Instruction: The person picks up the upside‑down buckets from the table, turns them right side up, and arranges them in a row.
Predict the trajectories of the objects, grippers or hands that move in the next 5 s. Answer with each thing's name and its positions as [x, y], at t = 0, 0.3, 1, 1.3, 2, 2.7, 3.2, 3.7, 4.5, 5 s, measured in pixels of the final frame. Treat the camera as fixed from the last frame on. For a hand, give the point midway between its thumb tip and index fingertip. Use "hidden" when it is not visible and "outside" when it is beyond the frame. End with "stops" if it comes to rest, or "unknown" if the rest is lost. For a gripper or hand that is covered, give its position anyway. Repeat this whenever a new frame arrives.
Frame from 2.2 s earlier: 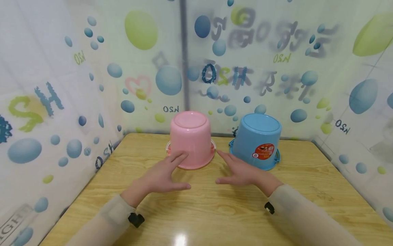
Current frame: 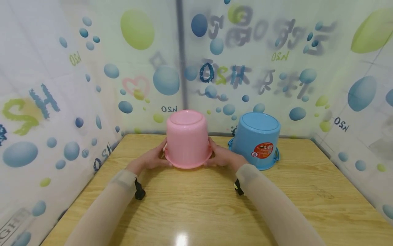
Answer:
pink plastic bucket: [187, 139] [186, 138] [185, 135] [185, 135] [186, 131] [186, 123] [187, 120] [188, 125] [190, 131] [190, 132]
left hand: [168, 149] [165, 150] [162, 148] [162, 147] [162, 144] [161, 141] [162, 138] [160, 134] [162, 137] [163, 136]

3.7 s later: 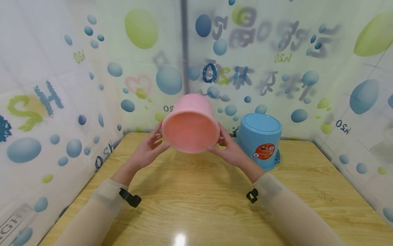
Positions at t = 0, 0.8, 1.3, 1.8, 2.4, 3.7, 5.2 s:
pink plastic bucket: [191, 124] [193, 131] [193, 132] [193, 133] [192, 138] [192, 139] [188, 133]
left hand: [162, 133] [165, 136] [165, 135] [166, 131] [166, 129] [167, 127] [163, 121]
right hand: [209, 134] [214, 136] [214, 134] [216, 132] [215, 129] [213, 124] [208, 118]

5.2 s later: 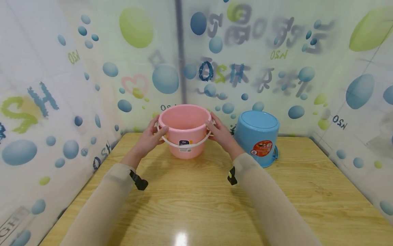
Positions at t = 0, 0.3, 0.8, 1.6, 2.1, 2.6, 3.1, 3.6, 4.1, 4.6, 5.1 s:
left hand: [160, 121] [160, 120] [159, 120] [155, 115] [173, 121] [201, 146] [222, 162] [229, 152] [231, 147] stops
right hand: [205, 117] [205, 117] [205, 116] [213, 122] [218, 141] [229, 160] [252, 168] [273, 157] [268, 155] [266, 153] [268, 150]

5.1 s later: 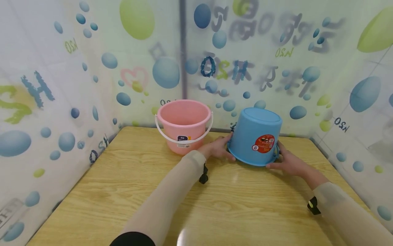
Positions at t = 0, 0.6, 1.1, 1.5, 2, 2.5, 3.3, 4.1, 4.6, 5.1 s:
blue plastic bucket: [255, 137] [257, 132] [257, 125] [257, 127] [259, 134] [256, 136] [257, 138] [257, 141] [255, 141] [255, 137]
left hand: [231, 144] [232, 140] [230, 136] [230, 138] [231, 134] [227, 131] [230, 131] [235, 126] unknown
right hand: [268, 150] [273, 146] [277, 143] [281, 138] [285, 131] [282, 136] [285, 138] [284, 134] [282, 132] [280, 128]

